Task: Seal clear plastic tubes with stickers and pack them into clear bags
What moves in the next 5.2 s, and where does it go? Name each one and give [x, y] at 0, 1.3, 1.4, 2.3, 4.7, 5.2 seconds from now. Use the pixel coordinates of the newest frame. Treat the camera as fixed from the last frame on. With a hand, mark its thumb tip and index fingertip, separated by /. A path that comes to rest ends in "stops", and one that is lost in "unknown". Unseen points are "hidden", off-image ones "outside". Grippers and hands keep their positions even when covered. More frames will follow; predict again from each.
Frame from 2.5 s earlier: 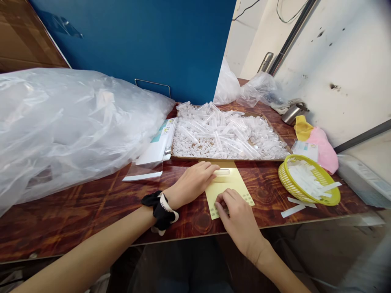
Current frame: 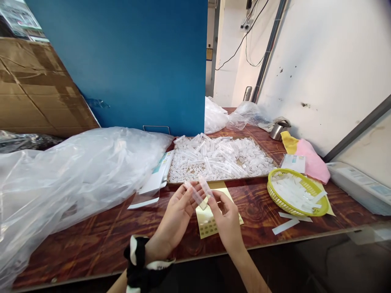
bunch of clear plastic tubes: [199, 191] [200, 212] [192, 216] hidden hidden hidden
clear bag with printed card: [158, 173] [160, 184] [165, 191] [182, 194] [174, 213] [227, 183]
left hand: [194, 186]/[197, 182] [154, 209]/[155, 200] [159, 211]/[161, 197] [185, 204]/[192, 196] [170, 222]/[164, 211] unknown
right hand: [210, 197]/[206, 195] [212, 210]/[211, 215] [205, 212]/[205, 214] [190, 215]/[187, 215] unknown

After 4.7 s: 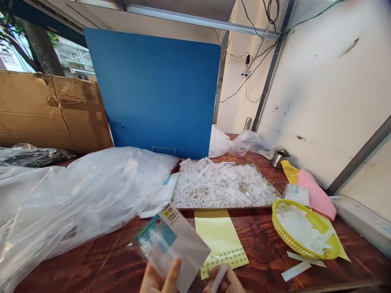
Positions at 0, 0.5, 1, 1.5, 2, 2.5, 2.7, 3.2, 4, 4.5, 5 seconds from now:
clear bag with printed card: [173, 245] [231, 212] [287, 190] stops

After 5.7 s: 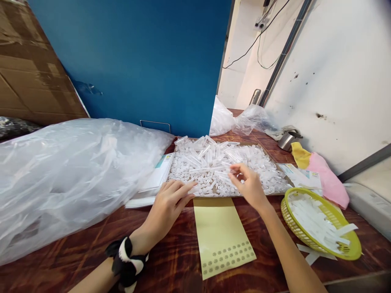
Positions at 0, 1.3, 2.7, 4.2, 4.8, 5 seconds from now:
bunch of clear plastic tubes: [192, 191] [197, 200] [198, 201] [216, 218] [211, 212] [213, 220]
left hand: [192, 194]/[197, 184] [193, 208]/[199, 202] [195, 208]/[198, 202] [208, 221]/[215, 215] [210, 225]/[213, 214] [210, 225]/[213, 221]
right hand: [231, 174]/[230, 171] [198, 199]/[201, 217] [194, 204]/[208, 218] [220, 256]/[216, 262] [226, 240]/[226, 246] [226, 224]/[227, 230]

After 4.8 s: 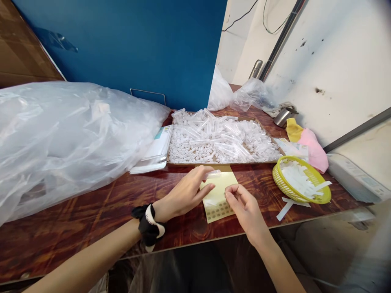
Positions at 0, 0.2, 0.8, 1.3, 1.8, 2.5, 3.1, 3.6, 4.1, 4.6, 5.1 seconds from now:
bunch of clear plastic tubes: [213, 173] [215, 179] [216, 185] [194, 155] [199, 153] [207, 151] [206, 158] [201, 155] [203, 157] [203, 155] [207, 158]
left hand: [212, 183]/[214, 175] [212, 183]/[214, 180] [212, 185]/[216, 184] [193, 159]/[197, 156] [202, 140]/[201, 140] [201, 154]/[207, 149] [200, 162]/[206, 158] [199, 157]/[203, 150] [200, 160]/[204, 155] [199, 158]/[204, 152] [202, 160]/[205, 155]
right hand: [226, 193]/[226, 198] [228, 179]/[228, 184] [223, 183]/[225, 186] [231, 151]/[225, 159] [208, 149]/[209, 155] [216, 147]/[213, 151] [212, 158]/[206, 166] [252, 141]/[250, 144] [249, 143]/[247, 144] [217, 149]/[215, 148] [211, 155]/[209, 159]

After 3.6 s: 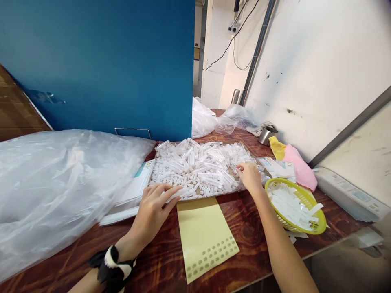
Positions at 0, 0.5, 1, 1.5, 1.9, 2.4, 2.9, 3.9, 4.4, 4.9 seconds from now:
bunch of clear plastic tubes: [180, 193] [183, 194] [183, 193] [185, 197] [185, 195] [183, 197] [182, 204] [124, 192] [120, 227] [112, 290]
left hand: [178, 195]/[182, 187] [180, 199]/[184, 192] [179, 197]/[184, 189] [180, 200]/[183, 194] [178, 201]/[183, 194] [175, 205]/[185, 197] [178, 209]/[185, 206] [122, 197]/[134, 189] unknown
right hand: [237, 167]/[235, 169] [234, 169]/[233, 169] [195, 186]/[195, 184] [188, 194]/[188, 197] [185, 197]/[187, 199] [184, 199]/[186, 204] [183, 209]/[193, 217] [152, 196]/[156, 194] unknown

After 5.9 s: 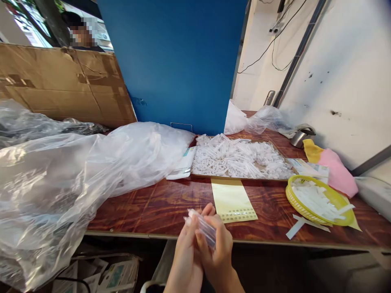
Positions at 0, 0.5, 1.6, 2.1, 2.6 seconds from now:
bunch of clear plastic tubes: [203, 228] [217, 237] hidden hidden [238, 205]
left hand: [197, 213]/[204, 206] [210, 222]/[217, 216] [175, 176]/[181, 175] [172, 179]/[179, 179] [188, 172]/[190, 176]
right hand: [200, 232]/[202, 217] [211, 241]/[219, 226] unknown

